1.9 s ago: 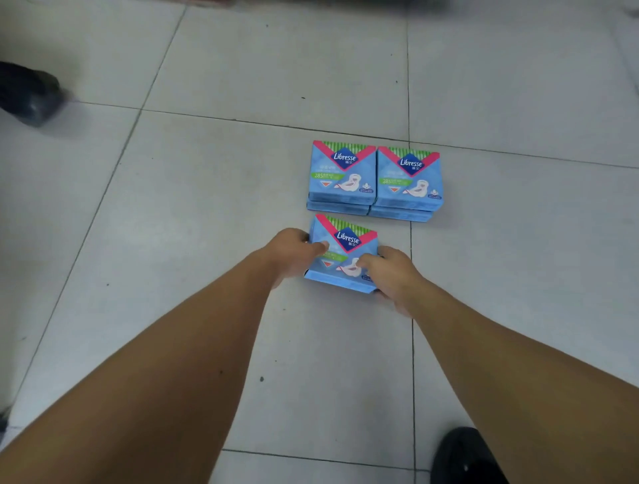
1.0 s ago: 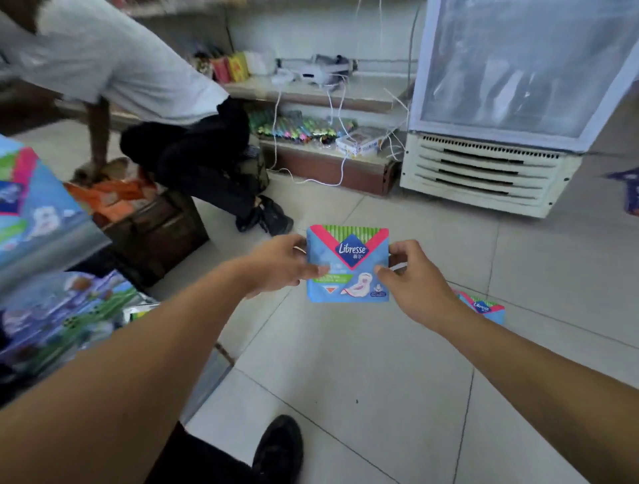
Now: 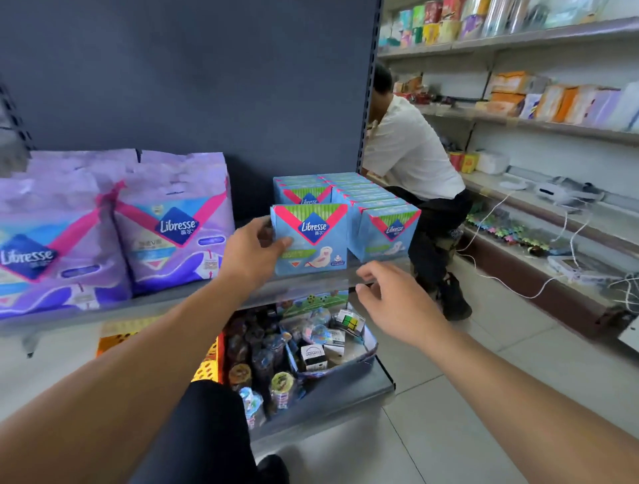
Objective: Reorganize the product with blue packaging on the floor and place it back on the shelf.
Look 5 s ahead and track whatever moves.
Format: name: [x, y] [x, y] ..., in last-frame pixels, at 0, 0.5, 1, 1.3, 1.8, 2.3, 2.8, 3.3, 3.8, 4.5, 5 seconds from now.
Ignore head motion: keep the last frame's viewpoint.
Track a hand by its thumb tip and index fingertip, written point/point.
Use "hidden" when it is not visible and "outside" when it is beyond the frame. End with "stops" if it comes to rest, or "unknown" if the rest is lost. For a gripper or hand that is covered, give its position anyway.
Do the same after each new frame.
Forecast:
blue Libresse pad pack: [310, 237] [313, 220] [312, 213] [312, 212] [318, 202] stops
left hand: [290, 238]/[282, 222] [295, 224]/[282, 211] [296, 219]/[283, 207] [298, 219]/[282, 211] [331, 237]/[323, 223] [534, 358]/[520, 319] outside outside outside outside outside
right hand: [357, 282]/[356, 270] [345, 289]/[347, 298] [335, 268]/[338, 273] [333, 265]/[337, 268] [362, 275]/[360, 270] [604, 401]/[587, 369] outside outside outside outside outside

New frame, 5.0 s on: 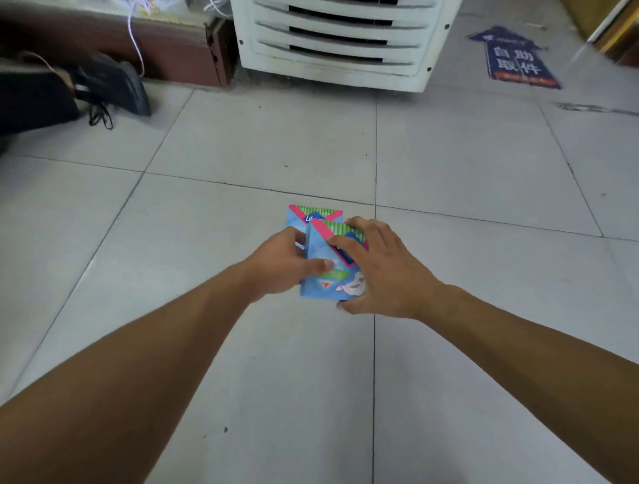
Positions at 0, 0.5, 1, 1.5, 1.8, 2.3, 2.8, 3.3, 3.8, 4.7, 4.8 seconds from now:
blue Libresse pad pack: [334, 260] outside hidden hidden hidden hidden hidden hidden hidden hidden hidden
left hand: [333, 263]/[317, 247] outside unknown
right hand: [337, 304]/[331, 236] [122, 338]/[126, 191] unknown

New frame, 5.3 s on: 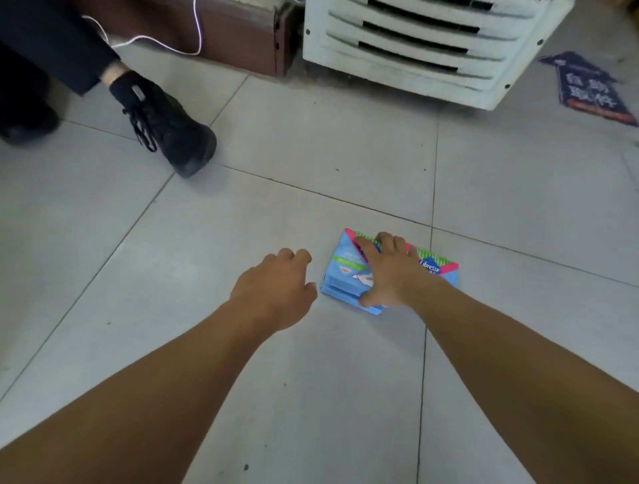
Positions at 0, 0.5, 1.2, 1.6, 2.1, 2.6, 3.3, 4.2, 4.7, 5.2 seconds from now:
blue Libresse pad pack: [361, 265] [328, 260] hidden hidden hidden hidden hidden hidden hidden hidden
blue Libresse pad pack: [349, 295] [349, 295] [349, 295] [349, 295] [349, 295] [349, 295] [349, 295] [349, 295] [349, 295] [356, 279]
left hand: [315, 277]/[308, 251] [351, 370]/[314, 276] unknown
right hand: [362, 301]/[357, 233] outside/[344, 156] unknown

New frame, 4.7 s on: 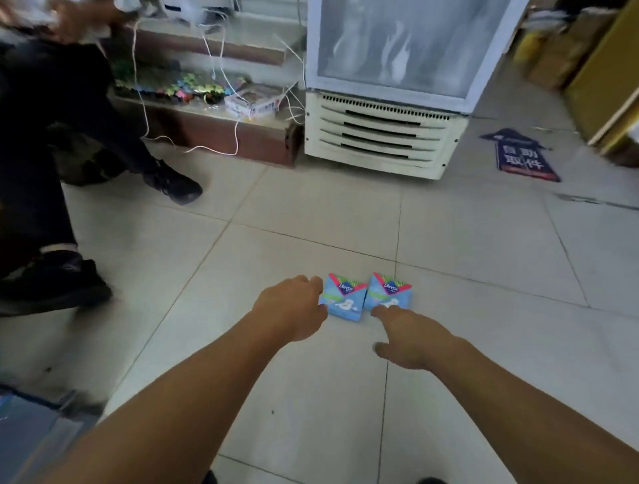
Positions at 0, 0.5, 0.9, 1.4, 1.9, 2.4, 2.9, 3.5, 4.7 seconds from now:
blue Libresse pad pack: [342, 297] [341, 297] [323, 300] [193, 292] hidden hidden hidden hidden hidden
left hand: [327, 298]/[319, 283] [314, 302]/[310, 293] [316, 301]/[302, 286] [157, 317]/[135, 285] unknown
right hand: [372, 343]/[373, 307] [340, 316]/[332, 274] [323, 327]/[314, 275] [218, 376]/[233, 225] outside unknown

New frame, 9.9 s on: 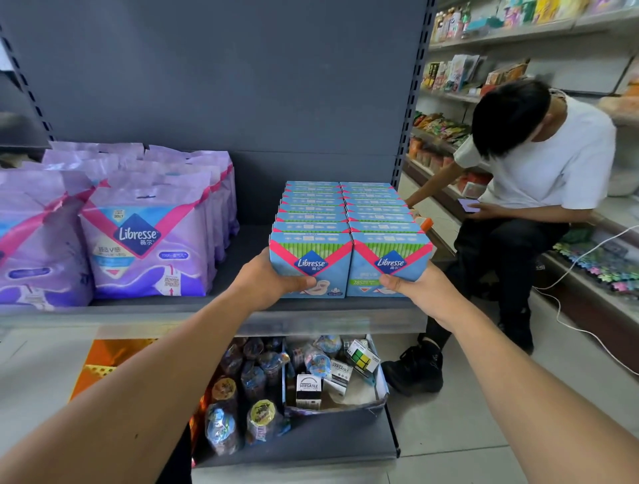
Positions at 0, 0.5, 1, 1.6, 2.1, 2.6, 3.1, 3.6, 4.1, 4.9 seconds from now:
left hand: [319, 282]/[299, 260] [323, 300]/[302, 268] [302, 299]/[253, 253] [240, 364]/[222, 300] outside [32, 295]/outside [62, 277]/[27, 215] outside [13, 262]/[14, 227] [15, 263]/[18, 235]
right hand: [379, 275]/[381, 256] [382, 285]/[383, 257] [382, 295]/[403, 256] [350, 352]/[375, 303] [34, 382]/[101, 272] [105, 297]/[95, 226] [131, 283]/[120, 224] [142, 257]/[223, 212] [154, 259]/[208, 225] [141, 259]/[201, 230]

